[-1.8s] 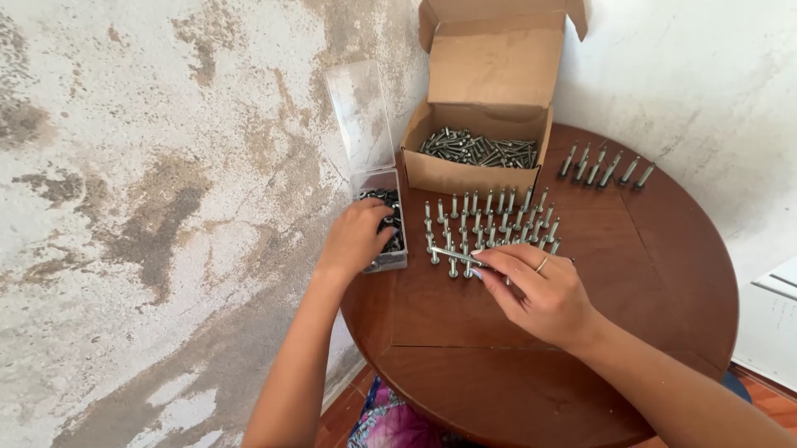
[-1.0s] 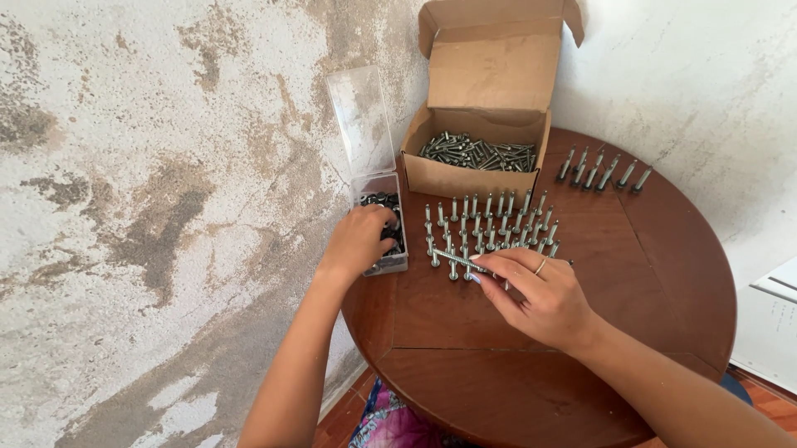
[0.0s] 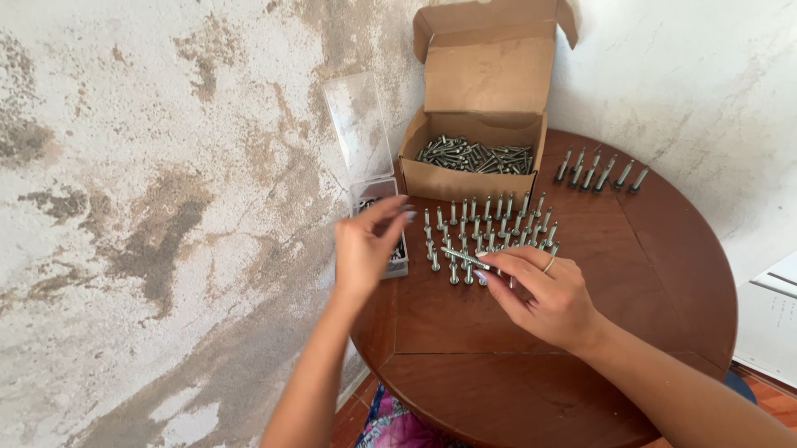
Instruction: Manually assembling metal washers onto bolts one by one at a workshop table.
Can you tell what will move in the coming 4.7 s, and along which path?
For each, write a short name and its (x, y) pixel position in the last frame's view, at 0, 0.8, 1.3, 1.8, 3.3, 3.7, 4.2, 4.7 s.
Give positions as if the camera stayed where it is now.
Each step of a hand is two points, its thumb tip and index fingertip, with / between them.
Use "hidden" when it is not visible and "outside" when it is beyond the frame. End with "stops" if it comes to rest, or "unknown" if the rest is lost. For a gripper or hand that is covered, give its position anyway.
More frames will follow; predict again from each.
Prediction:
long silver bolt: (467, 258) (505, 224) (508, 223) (535, 208) (519, 214) stops
black and metal washer: (408, 208) (480, 208) (487, 210) (514, 204) (500, 205) stops
left hand: (409, 215)/(410, 200) (474, 222)/(475, 206) (481, 221)/(488, 206) (524, 222)/(485, 161) (500, 213)/(503, 193) stops
right hand: (490, 270)/(485, 263) (524, 234)/(523, 224) (525, 234)/(523, 225) (556, 213)/(561, 198) (533, 224)/(543, 212) (536, 223)/(538, 217) stops

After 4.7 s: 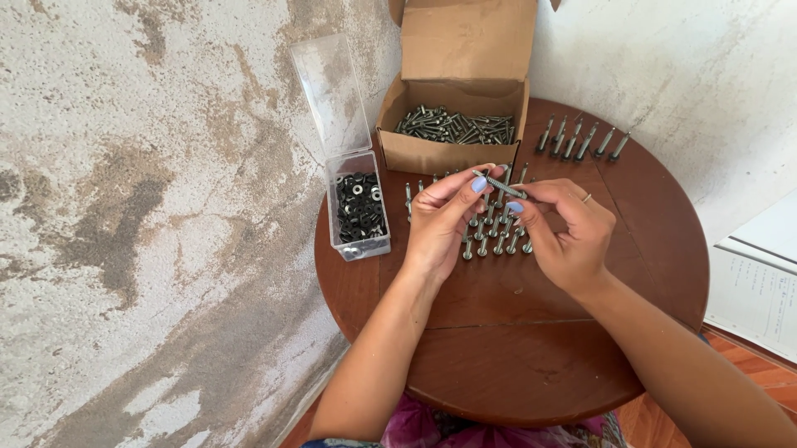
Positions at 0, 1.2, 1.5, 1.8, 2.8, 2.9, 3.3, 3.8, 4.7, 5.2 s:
right hand: (517, 197)/(521, 190) (519, 194)/(523, 186) (525, 190)/(517, 195) (536, 181)/(513, 214) (524, 184)/(513, 189) (528, 183)/(511, 196) (513, 192)/(509, 184) (513, 192)/(513, 184) (507, 197)/(518, 175) (515, 188)/(511, 184)

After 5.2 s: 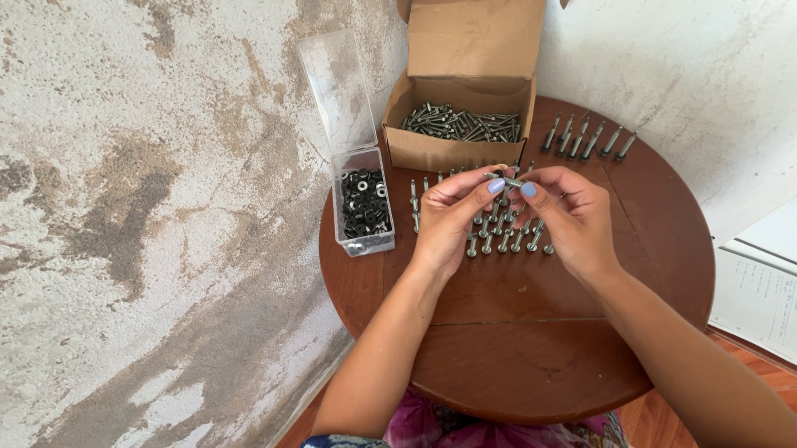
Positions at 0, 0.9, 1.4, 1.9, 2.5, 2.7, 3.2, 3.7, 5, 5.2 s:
right hand: (523, 184)/(518, 180) (512, 196)/(524, 178) (517, 189)/(528, 174) (523, 187)/(527, 180) (543, 174)/(522, 201) (516, 194)/(527, 173) (529, 184)/(520, 188) (533, 178)/(516, 215) (542, 178)/(520, 210) (522, 192)/(528, 176)

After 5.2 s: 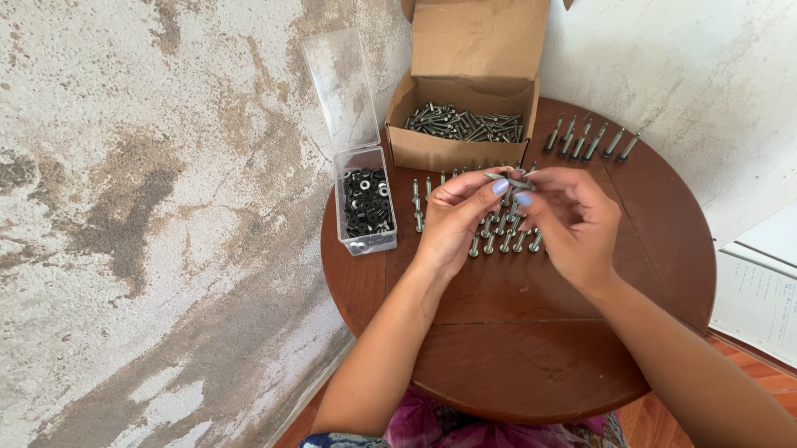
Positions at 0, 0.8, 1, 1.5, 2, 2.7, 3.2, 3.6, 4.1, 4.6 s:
left hand: (503, 188)/(503, 171) (514, 191)/(513, 176) (516, 194)/(515, 178) (503, 187)/(503, 172) (513, 190)/(512, 175) stops
right hand: (526, 194)/(532, 178) (545, 186)/(529, 212) (547, 184)/(533, 231) (527, 195)/(541, 180) (538, 186)/(532, 188) (526, 194)/(536, 182) (537, 189)/(529, 189) (545, 181)/(522, 212) (520, 198)/(532, 179) (530, 188)/(521, 183)

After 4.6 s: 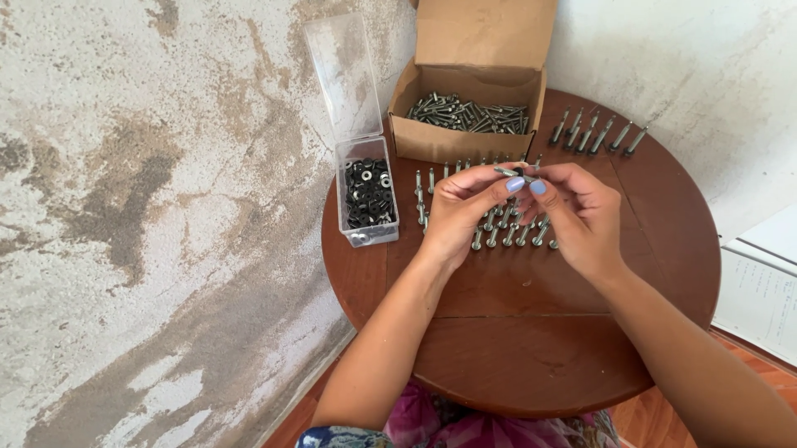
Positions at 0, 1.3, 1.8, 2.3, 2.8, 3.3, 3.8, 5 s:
left hand: (518, 183)/(514, 166) (538, 190)/(526, 169) (533, 184)/(531, 168) (535, 193)/(533, 178) (533, 192)/(527, 176) (536, 196)/(532, 180) (528, 187)/(521, 172) (527, 188)/(522, 172)
right hand: (535, 180)/(526, 175) (570, 161)/(551, 176) (531, 198)/(513, 200) (521, 205)/(518, 204) (521, 203)/(513, 200) (509, 212)/(517, 210) (514, 200)/(507, 197) (518, 197)/(510, 198)

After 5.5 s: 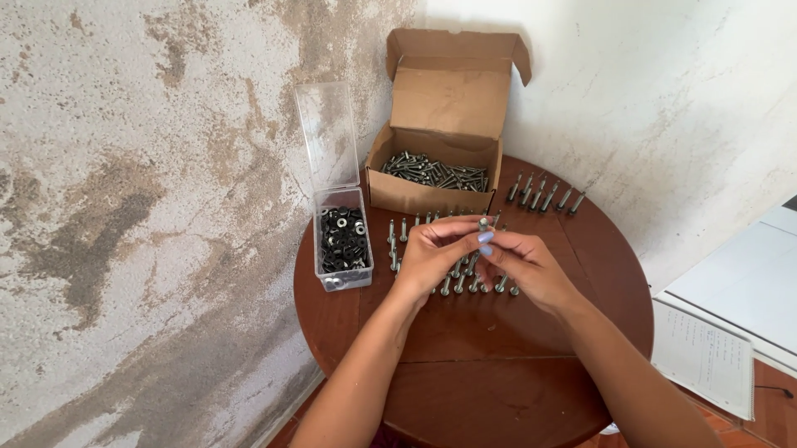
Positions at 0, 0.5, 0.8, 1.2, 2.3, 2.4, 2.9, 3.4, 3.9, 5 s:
left hand: (489, 238)/(486, 224) (494, 240)/(489, 226) (491, 238)/(487, 228) (488, 235)/(483, 228) (497, 243)/(493, 230) (501, 244)/(496, 231) (496, 242)/(491, 232) (493, 240)/(488, 228) (501, 252)/(496, 240) (499, 254)/(498, 237)
right hand: (483, 246)/(467, 248) (478, 253)/(479, 253) (477, 251)/(474, 245) (478, 249)/(466, 245) (473, 259)/(482, 256) (472, 260)/(483, 255) (480, 254)/(477, 253) (485, 250)/(475, 242) (479, 265)/(485, 255) (476, 268)/(489, 255)

